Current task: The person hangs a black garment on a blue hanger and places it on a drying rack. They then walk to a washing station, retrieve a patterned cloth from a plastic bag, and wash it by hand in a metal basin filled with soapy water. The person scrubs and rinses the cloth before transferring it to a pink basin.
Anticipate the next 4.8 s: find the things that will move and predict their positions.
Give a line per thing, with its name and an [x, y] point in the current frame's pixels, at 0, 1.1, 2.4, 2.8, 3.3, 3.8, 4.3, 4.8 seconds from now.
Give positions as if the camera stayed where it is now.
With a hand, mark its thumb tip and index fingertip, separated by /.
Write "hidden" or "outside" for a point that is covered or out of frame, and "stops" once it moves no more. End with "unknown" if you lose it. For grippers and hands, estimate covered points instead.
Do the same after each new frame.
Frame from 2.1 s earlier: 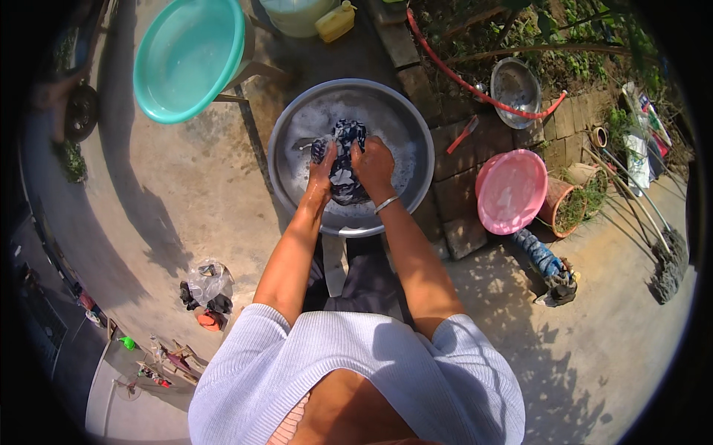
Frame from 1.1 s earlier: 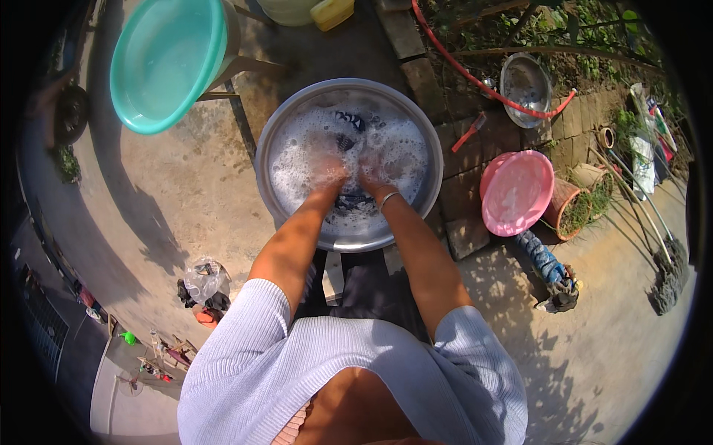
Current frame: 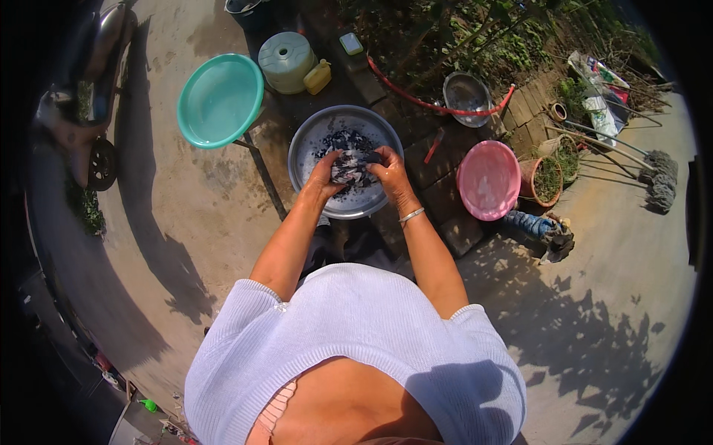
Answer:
small dark patterned cloth: [354, 168] [323, 154] [421, 164] [497, 197] [485, 195] stops
large navy cloth with white flowers: [348, 144] [348, 144] [348, 144] [348, 144] [347, 163] [329, 165] [339, 164] [339, 173]
left hand: [339, 148]/[348, 152] [320, 138]/[330, 134] [330, 152]/[327, 159] [340, 181]/[339, 186] [320, 177]/[307, 182] [324, 165]/[334, 161] [337, 169]/[338, 171] [318, 164]/[330, 168]
right hand: [367, 166]/[367, 156] [324, 171]/[339, 156] [457, 162]/[461, 159] [504, 189]/[506, 192] [352, 161]/[366, 139] [328, 187]/[332, 181] [353, 168]/[359, 165] [327, 176]/[327, 165]

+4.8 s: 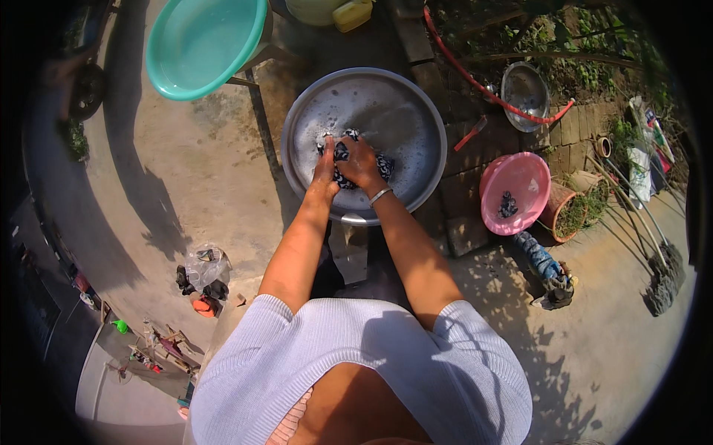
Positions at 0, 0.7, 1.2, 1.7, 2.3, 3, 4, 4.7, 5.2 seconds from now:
large navy cloth with white flowers: [354, 161] [360, 159] [340, 165] [353, 180] [346, 217] [351, 212] [358, 206] [339, 255] [324, 228]
left hand: [328, 138]/[343, 142] [346, 156]/[342, 146] [322, 142]/[345, 145] [335, 154]/[349, 150] [376, 207]/[373, 182] [329, 167]/[357, 163] [291, 215]/[365, 182] [278, 253]/[314, 192] [261, 234]/[305, 183]
right hand: [337, 158]/[341, 142] [374, 160]/[379, 142] [337, 168]/[344, 154] [361, 155]/[368, 145] [365, 188]/[370, 178] [337, 246]/[356, 227] [391, 208]/[403, 194] [338, 308]/[367, 248] [326, 263]/[338, 201]

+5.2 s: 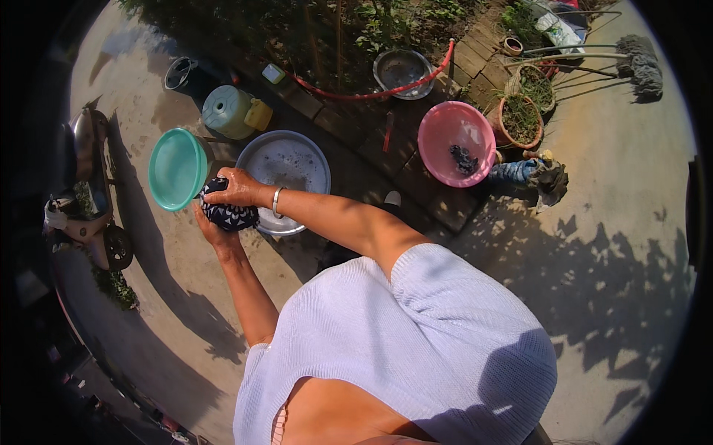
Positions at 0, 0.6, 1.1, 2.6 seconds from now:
large navy cloth with white flowers: [228, 207] [433, 152] [461, 146] [450, 125]
left hand: [193, 206]/[208, 188] [425, 144]/[422, 143] [453, 133]/[454, 131] [450, 143]/[449, 148]
right hand: [209, 201]/[219, 187] [460, 143]/[453, 141] [483, 144]/[478, 147] [467, 163]/[468, 168]

